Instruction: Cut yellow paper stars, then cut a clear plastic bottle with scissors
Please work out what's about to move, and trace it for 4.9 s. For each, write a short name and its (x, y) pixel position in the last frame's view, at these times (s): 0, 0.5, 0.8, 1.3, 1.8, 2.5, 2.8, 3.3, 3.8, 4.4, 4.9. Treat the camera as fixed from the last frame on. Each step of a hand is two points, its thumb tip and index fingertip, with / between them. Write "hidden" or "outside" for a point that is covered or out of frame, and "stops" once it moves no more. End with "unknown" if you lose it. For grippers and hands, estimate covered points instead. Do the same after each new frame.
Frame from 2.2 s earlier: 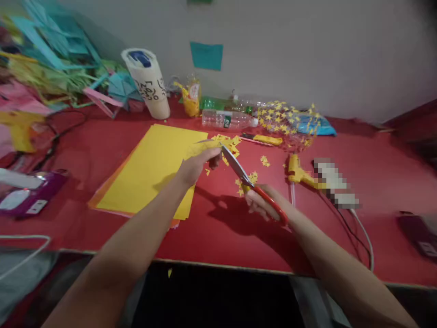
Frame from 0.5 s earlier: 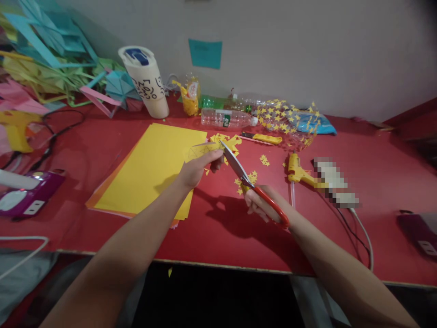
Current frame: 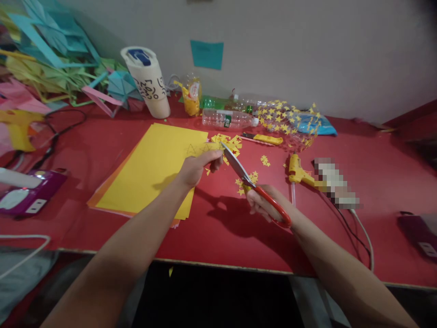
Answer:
yellow paper strip: (203, 149) (206, 128) (215, 125) (218, 128) (223, 125) (225, 127) (223, 130) (220, 128) (215, 127) stops
left hand: (221, 151)/(219, 164) (216, 143)/(213, 155) (216, 143)/(210, 154) (218, 146)/(212, 155) (218, 146)/(213, 155) (218, 148)/(213, 155) (218, 148)/(214, 154) (216, 149)/(212, 156) (220, 150)/(216, 159) stops

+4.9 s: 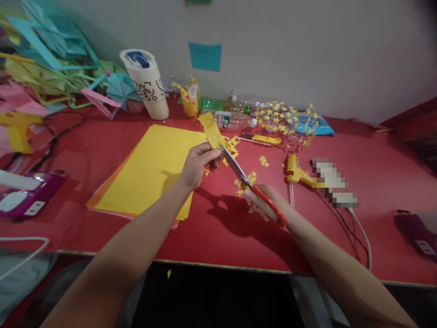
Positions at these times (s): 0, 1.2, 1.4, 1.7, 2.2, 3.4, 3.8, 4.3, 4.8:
yellow paper strip: (212, 130) (232, 145) (233, 149) (234, 150) (233, 152) (233, 132) stops
left hand: (221, 151)/(215, 160) (215, 146)/(213, 150) (216, 147)/(213, 153) (216, 147)/(213, 152) (215, 148)/(212, 154) (218, 149)/(215, 155) (219, 151)/(214, 158) (219, 149)/(216, 155) (219, 150)/(217, 155)

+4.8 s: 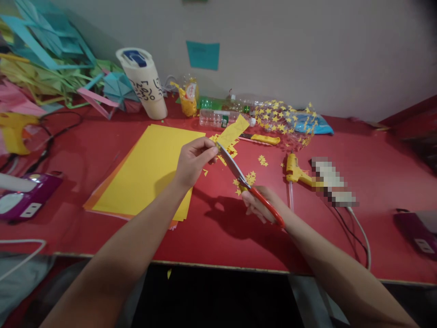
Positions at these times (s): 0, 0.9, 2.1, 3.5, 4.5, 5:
red-handled scissors: (247, 185) (266, 165) (247, 177) (259, 176) (248, 184) (248, 185)
yellow paper strip: (233, 132) (229, 189) (236, 188) (217, 153) (207, 146) (203, 142)
left hand: (217, 150)/(215, 156) (237, 171)/(231, 174) (240, 171)/(236, 173) (227, 158)/(228, 165) (217, 154)/(218, 164) (217, 154)/(217, 163)
right hand: (233, 193)/(250, 205) (247, 174)/(252, 181) (236, 191)/(243, 189) (244, 184)/(252, 189) (238, 197)/(252, 203) (239, 193)/(249, 203)

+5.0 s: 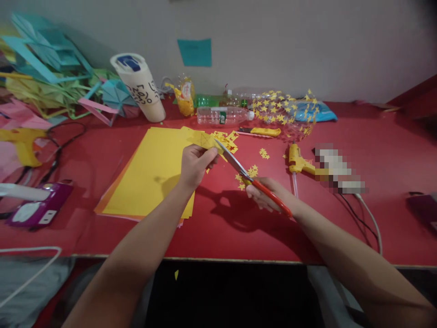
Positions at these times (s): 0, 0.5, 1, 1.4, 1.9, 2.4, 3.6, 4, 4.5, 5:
yellow paper strip: (201, 139) (201, 140) (203, 142) (206, 155) (208, 161) hidden (202, 130) (204, 140) (201, 138) (202, 131)
left hand: (215, 150)/(217, 160) (215, 149)/(217, 160) (215, 148)/(218, 159) (222, 147)/(222, 165) (222, 150)/(224, 167) unknown

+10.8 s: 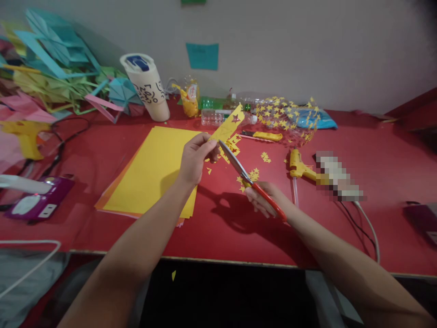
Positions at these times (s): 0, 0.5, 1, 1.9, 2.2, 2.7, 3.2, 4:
yellow paper strip: (228, 127) (233, 135) (232, 134) (234, 139) (234, 139) (223, 127) stops
left hand: (216, 141)/(213, 147) (218, 146)/(214, 152) (217, 146)/(213, 151) (216, 148)/(211, 154) (216, 149)/(211, 154) (217, 148)/(214, 158) (223, 152)/(219, 162) (222, 152)/(218, 162)

